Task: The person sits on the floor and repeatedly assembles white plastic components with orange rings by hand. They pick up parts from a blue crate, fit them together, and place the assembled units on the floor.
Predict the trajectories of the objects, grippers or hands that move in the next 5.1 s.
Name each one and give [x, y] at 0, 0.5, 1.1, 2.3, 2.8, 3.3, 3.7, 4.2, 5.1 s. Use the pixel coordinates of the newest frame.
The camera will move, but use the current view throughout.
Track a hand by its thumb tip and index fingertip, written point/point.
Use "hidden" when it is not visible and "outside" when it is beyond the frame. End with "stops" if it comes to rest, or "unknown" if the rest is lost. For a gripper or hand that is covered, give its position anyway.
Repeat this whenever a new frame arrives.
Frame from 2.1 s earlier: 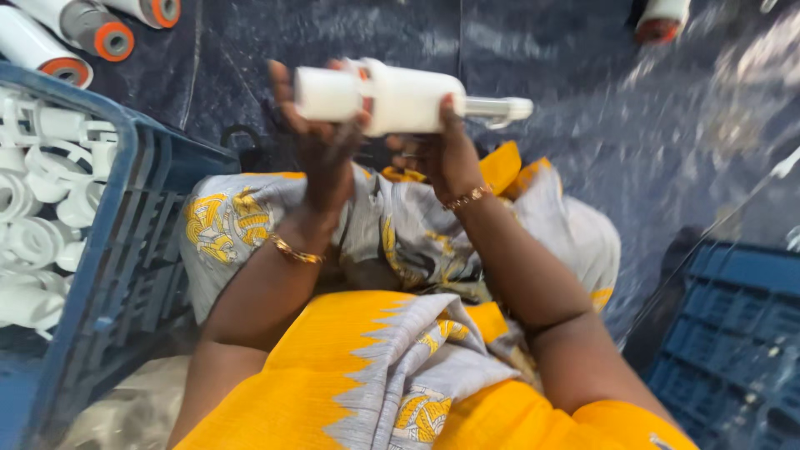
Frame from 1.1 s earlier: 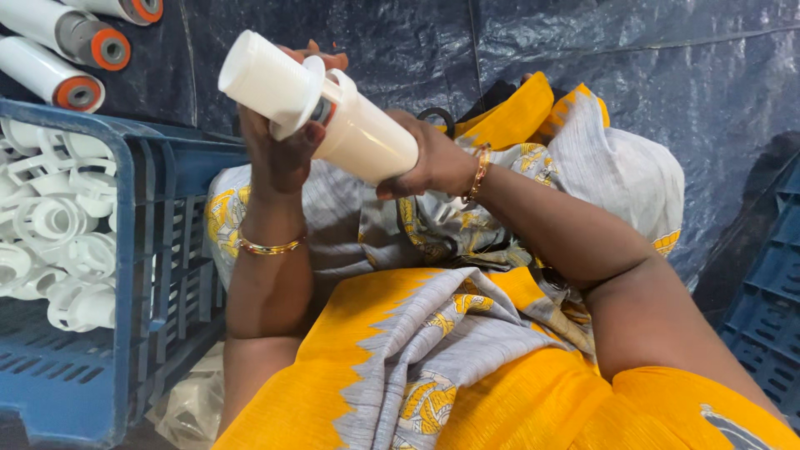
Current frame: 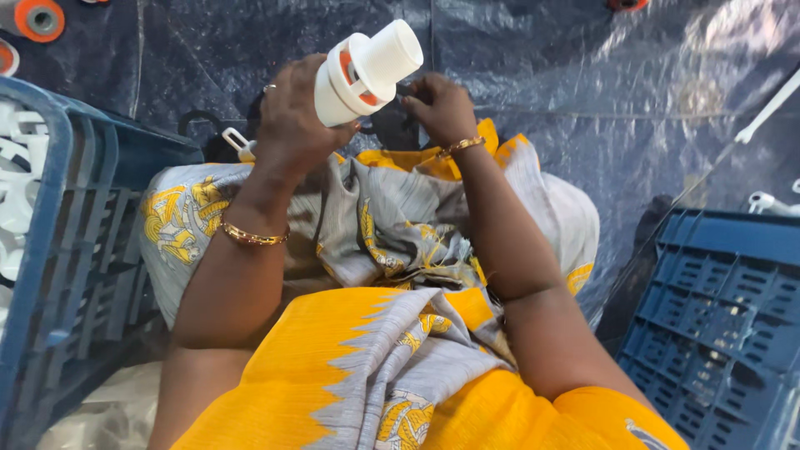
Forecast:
white flush valve assembly with orange ring: [348, 85] [340, 76] [343, 79] [383, 111] [371, 101] hidden hidden hidden hidden
white and grey valve body with orange ring: hidden hidden hidden outside outside outside outside outside [384, 115]
left hand: [356, 127]/[323, 57] [354, 119]/[312, 51] [355, 123]/[315, 53] [391, 154]/[393, 98] [375, 147]/[353, 77] [340, 106]/[334, 70] [392, 140]/[397, 117] [353, 98]/[359, 90] [381, 131]/[350, 66]
right hand: [403, 98]/[414, 87] [389, 118]/[396, 114] [389, 115]/[394, 108] [413, 69]/[432, 62] [372, 108]/[397, 46] [601, 1]/outside outside outside [389, 152]/[392, 131]

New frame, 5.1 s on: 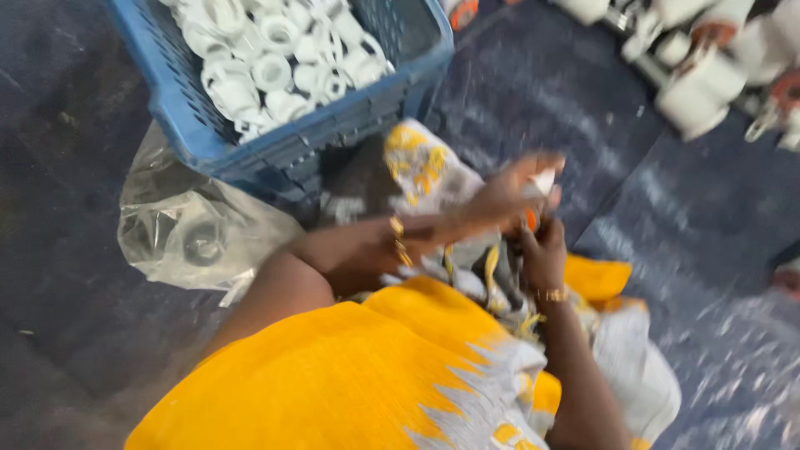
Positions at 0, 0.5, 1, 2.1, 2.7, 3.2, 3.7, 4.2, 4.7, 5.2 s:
white and grey valve body with orange ring: [538, 200] [520, 184] [534, 184] [589, 184] [586, 179] [579, 175] [566, 181] [569, 180] [565, 181] [554, 182]
white slotted outlet cap: hidden hidden hidden [528, 190] [552, 198] [554, 205] [536, 218] [546, 209] [528, 220] [517, 221]
right hand: [520, 225]/[531, 215] [502, 225]/[509, 210] [529, 219]/[524, 209] [557, 200]/[552, 181] [572, 206]/[570, 189] [558, 222]/[574, 197] [526, 237]/[567, 200] [538, 223]/[565, 200] [514, 237]/[552, 205] [510, 234]/[540, 202]

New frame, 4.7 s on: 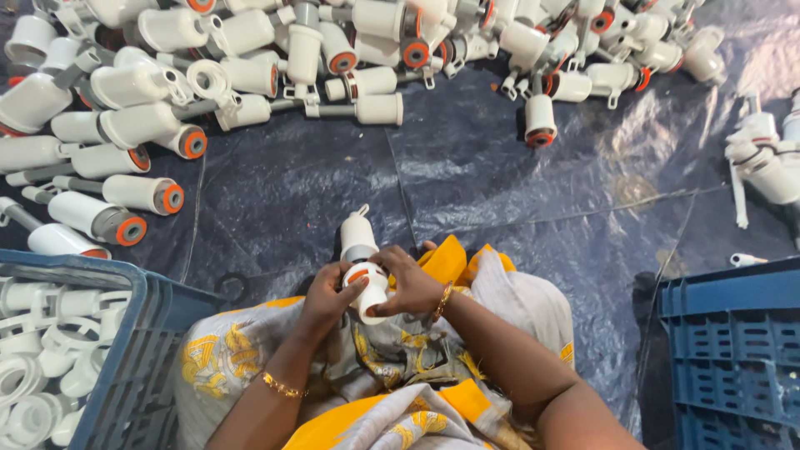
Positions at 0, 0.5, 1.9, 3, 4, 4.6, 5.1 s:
white and grey valve body with orange ring: [359, 241] [354, 249] [341, 261] [356, 267] [354, 265] [391, 412] outside
white slotted outlet cap: [368, 290] [363, 298] [354, 316] [392, 326] [388, 325] outside outside
left hand: [365, 281]/[364, 275] [360, 280]/[357, 277] [357, 298]/[358, 288] [389, 310]/[376, 301] [389, 312]/[376, 295] outside/[382, 442] outside
right hand: [372, 313]/[372, 261] [366, 315]/[364, 267] [365, 247]/[350, 268] [377, 262]/[378, 285] [374, 260]/[370, 273] [432, 443]/[411, 431] outside

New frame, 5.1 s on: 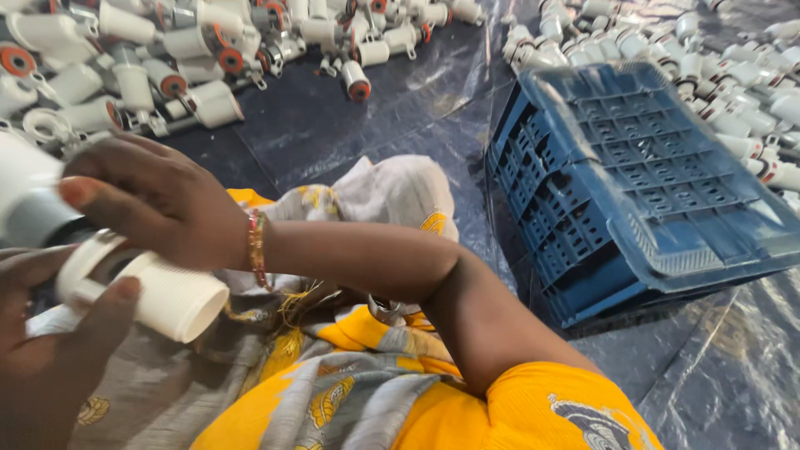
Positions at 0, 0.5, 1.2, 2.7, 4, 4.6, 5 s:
white and grey valve body with orange ring: [25, 194] [37, 109] [94, 94] [222, 216] [190, 187] [171, 186] [182, 189]
white slotted outlet cap: [148, 288] [172, 249] [182, 159] [266, 242] [212, 147] [211, 173] [208, 158]
left hand: [128, 296]/[103, 271] [155, 270]/[95, 237] [182, 168]/[159, 148] [260, 231]/[250, 233] [200, 181]/[212, 178] [195, 172]/[206, 175] [193, 175]/[210, 177]
right hand: [81, 197]/[90, 198] [153, 180]/[160, 166] [171, 102]/[182, 136] [254, 200]/[259, 223] [212, 155]/[221, 128] [218, 194]/[203, 160] [207, 171]/[211, 144]

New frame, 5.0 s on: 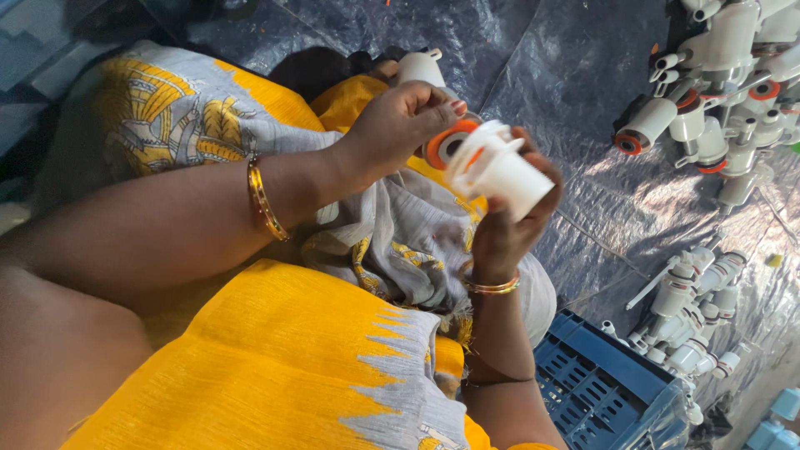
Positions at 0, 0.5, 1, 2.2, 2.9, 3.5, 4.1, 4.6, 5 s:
white and grey valve body with orange ring: [428, 82] [422, 88] [436, 72] [442, 123] [467, 118] [448, 113] [444, 118] [433, 101] [430, 113]
white slotted outlet cap: [502, 170] [478, 171] [457, 148] [425, 205] [431, 210] [422, 212] [414, 214] [410, 208] [402, 215]
left hand: [460, 112]/[461, 116] [476, 154]/[461, 140] [443, 132]/[432, 89] [414, 205]/[421, 169] [419, 210]/[432, 174] [425, 215]/[429, 171] [415, 208]/[422, 172] [417, 210]/[426, 172] [405, 209]/[406, 176]
right hand: [481, 194]/[528, 155] [449, 187]/[503, 157] [472, 189]/[462, 147] [476, 156]/[466, 144] [492, 176]/[464, 166] [465, 150]/[451, 151] [457, 151]/[437, 158] [446, 147]/[437, 171] [435, 149]/[426, 163]

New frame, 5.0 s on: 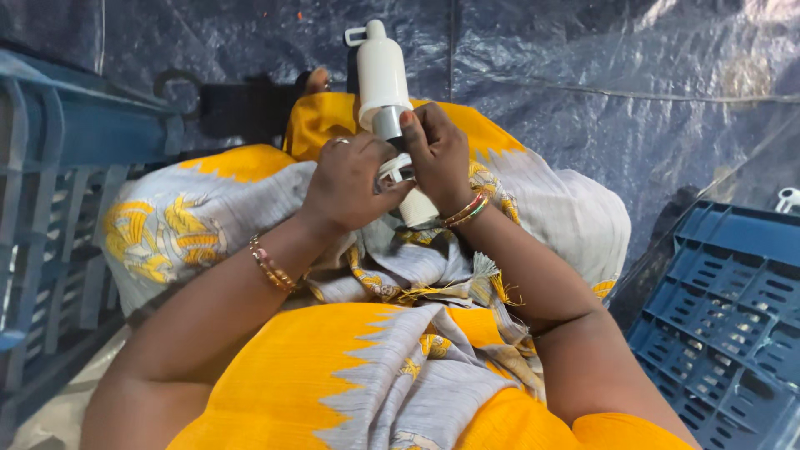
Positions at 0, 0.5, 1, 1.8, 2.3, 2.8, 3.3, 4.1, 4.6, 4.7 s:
white and grey valve body with orange ring: [384, 85] [372, 98] [375, 88] [376, 106] [374, 98] [376, 111] [367, 90] [322, 98] [290, 103] [304, 114]
white slotted outlet cap: [410, 194] [412, 201] [427, 187] [440, 204] [433, 195] [440, 212] [430, 174] [292, 109] [165, 50] [162, 54]
left hand: [407, 188]/[394, 156] [410, 197]/[395, 169] [428, 180]/[403, 161] [438, 195]/[415, 179] [438, 191]/[416, 165] [440, 204]/[419, 184] [425, 170]/[404, 146] [387, 86]/[377, 67] [144, 31]/outside [136, 46]/outside
right hand: [408, 115]/[413, 131] [399, 120]/[410, 143] [419, 110]/[420, 123] [421, 123]/[440, 139] [434, 114]/[435, 131] [423, 132]/[440, 150] [461, 86]/[449, 91] unknown

